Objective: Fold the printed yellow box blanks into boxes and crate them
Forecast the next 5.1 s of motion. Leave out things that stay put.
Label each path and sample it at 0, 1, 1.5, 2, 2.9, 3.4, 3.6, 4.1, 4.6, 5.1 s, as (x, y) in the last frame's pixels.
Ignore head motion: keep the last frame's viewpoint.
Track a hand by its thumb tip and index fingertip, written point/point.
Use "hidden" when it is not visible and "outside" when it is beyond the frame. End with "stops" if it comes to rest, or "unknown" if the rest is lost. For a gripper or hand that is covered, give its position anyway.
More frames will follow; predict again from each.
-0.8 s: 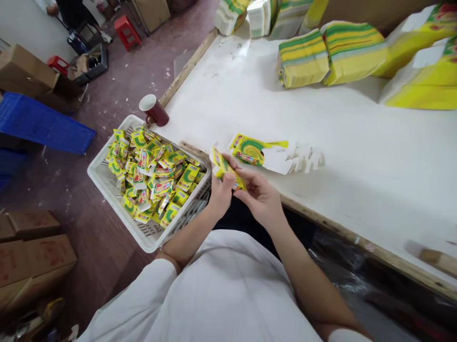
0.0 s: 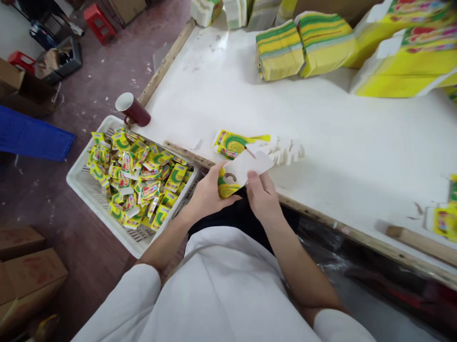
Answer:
yellow printed box blank: (239, 174) (226, 169) (225, 173) hidden hidden hidden hidden hidden hidden hidden
yellow printed box blank: (237, 144) (237, 144) (237, 144) (238, 147) (218, 171) (233, 177) (249, 181) (242, 186) (236, 167) (238, 173)
left hand: (239, 198)/(230, 163) (218, 174)/(211, 170) (219, 175)/(217, 175) unknown
right hand: (247, 175)/(248, 150) (235, 181)/(232, 163) (233, 185)/(237, 168) (247, 162)/(247, 146) (224, 192)/(228, 175) (252, 180)/(239, 180) (245, 187)/(264, 155) (237, 195)/(235, 164) (246, 180)/(241, 164) (245, 182)/(244, 168)

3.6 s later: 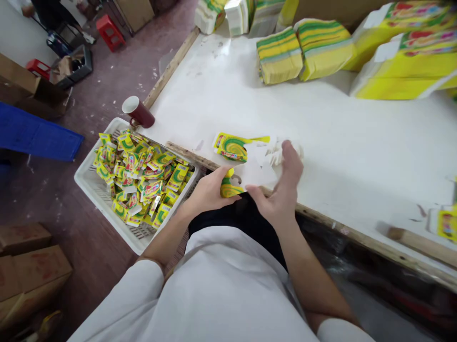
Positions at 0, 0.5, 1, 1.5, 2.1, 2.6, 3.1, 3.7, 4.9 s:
yellow printed box blank: (244, 178) (238, 183) (233, 165) (234, 170) (150, 159) hidden hidden hidden hidden
yellow printed box blank: (237, 146) (237, 146) (237, 146) (237, 146) (237, 145) (212, 164) (227, 173) (241, 183) (227, 171)
left hand: (242, 199)/(240, 168) (238, 199)/(240, 170) (226, 165)/(221, 162) (230, 172)/(225, 167) (158, 165)/(147, 158) (198, 152)/(216, 155) (218, 191)/(217, 149) (232, 195)/(239, 173) (221, 170)/(212, 160)
right hand: (242, 183)/(259, 152) (233, 192)/(233, 162) (243, 178)/(239, 162) (242, 180)/(242, 166) (244, 161)/(246, 145) (216, 190)/(221, 170) (245, 175)/(234, 176) (244, 174)/(233, 158) (236, 182)/(232, 175)

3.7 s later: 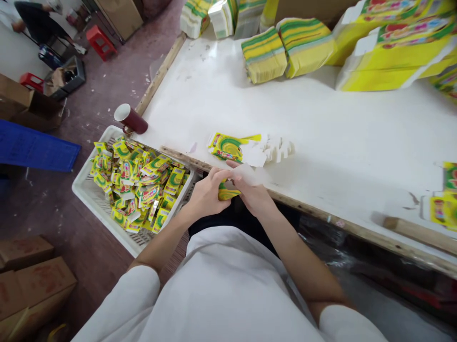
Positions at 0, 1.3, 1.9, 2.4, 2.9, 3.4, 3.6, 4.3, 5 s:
yellow printed box blank: (234, 184) (219, 173) (220, 169) hidden hidden hidden hidden hidden hidden
yellow printed box blank: (235, 148) (235, 148) (235, 148) (229, 147) (195, 169) (216, 175) (223, 172) (220, 182) (213, 174)
left hand: (227, 196)/(232, 174) (214, 172)/(205, 163) (214, 173)/(207, 164) (140, 169)/(123, 163) (186, 161)/(206, 160) (211, 199)/(206, 152) (224, 196)/(218, 161) (228, 194)/(217, 162) (210, 170)/(202, 163)
right hand: (236, 175)/(226, 160) (230, 183)/(226, 177) (226, 178)/(231, 157) (239, 160)/(239, 145) (206, 198)/(212, 176) (239, 174)/(230, 177) (228, 183)/(225, 170) (224, 191)/(214, 178) (228, 186)/(222, 177)

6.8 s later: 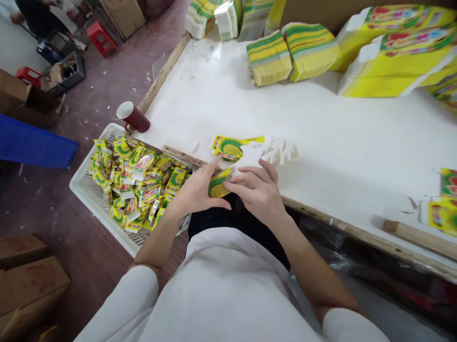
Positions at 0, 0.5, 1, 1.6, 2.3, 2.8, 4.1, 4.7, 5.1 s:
yellow printed box blank: (228, 179) (238, 176) (225, 178) (225, 176) (223, 179) (224, 179) hidden hidden hidden
yellow printed box blank: (233, 148) (233, 148) (233, 148) (233, 148) (233, 148) (233, 148) (206, 168) (214, 174) (228, 173)
left hand: (228, 203)/(220, 160) (233, 195)/(232, 172) (232, 192)/(215, 166) (216, 174)/(203, 168) (218, 177)/(207, 170) (220, 179)/(208, 169) (195, 158)/(215, 156) (204, 171)/(204, 168) (227, 195)/(222, 164)
right hand: (238, 182)/(230, 178) (233, 171)/(228, 165) (236, 183)/(226, 165) (237, 184)/(231, 177) (234, 188)/(227, 181) (234, 190)/(230, 181) (215, 191)/(221, 171) (226, 179)/(229, 179) (230, 186)/(238, 158)

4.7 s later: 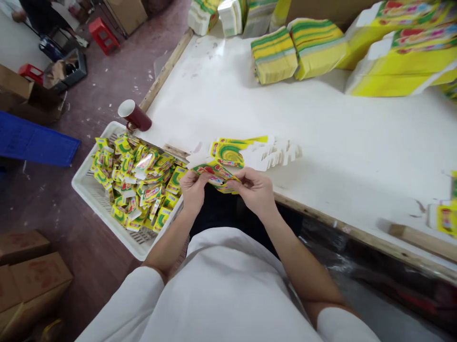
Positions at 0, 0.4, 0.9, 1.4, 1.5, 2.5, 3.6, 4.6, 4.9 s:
yellow printed box blank: (216, 174) (230, 173) (230, 178) (220, 167) (218, 166) (148, 158) hidden hidden hidden
yellow printed box blank: (237, 156) (237, 156) (237, 156) (237, 156) (237, 156) (233, 151) (215, 169) (234, 185) (224, 182)
left hand: (206, 171)/(205, 168) (229, 195)/(223, 164) (226, 194)/(225, 170) (216, 174)/(200, 159) (215, 174)/(199, 159) (157, 166)/(136, 154) (204, 173)/(219, 165) (232, 196)/(235, 173) (233, 196)/(234, 173)
right hand: (228, 179)/(230, 179) (232, 186)/(240, 158) (225, 181)/(223, 155) (227, 180)/(223, 163) (227, 180)/(222, 165) (242, 164)/(240, 152) (221, 185)/(224, 173) (236, 176)/(231, 159) (230, 189)/(220, 171)

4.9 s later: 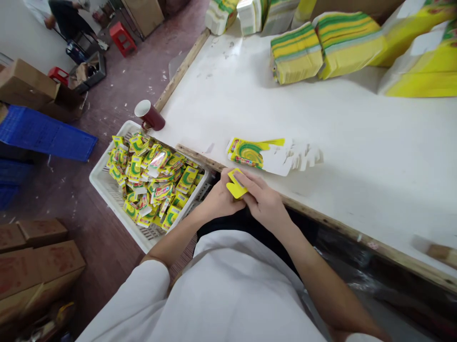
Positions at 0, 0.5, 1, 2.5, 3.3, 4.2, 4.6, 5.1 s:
yellow printed box blank: (237, 184) (240, 181) (232, 178) (182, 173) stops
yellow printed box blank: (256, 155) (256, 155) (256, 155) (229, 172) (235, 174) (255, 190) (240, 190) (233, 178)
left hand: (245, 199)/(247, 175) (240, 191)/(233, 167) (226, 172)/(216, 165) (234, 173)/(234, 156) (228, 169)/(227, 165) (245, 204)/(254, 174) (245, 198)/(230, 159) (227, 174)/(215, 163)
right hand: (242, 192)/(233, 173) (245, 187)/(237, 176) (246, 192)/(237, 182) (238, 190)/(250, 170) (244, 181)/(244, 177) (246, 182)/(236, 165) (243, 188)/(230, 171) (246, 189)/(238, 178)

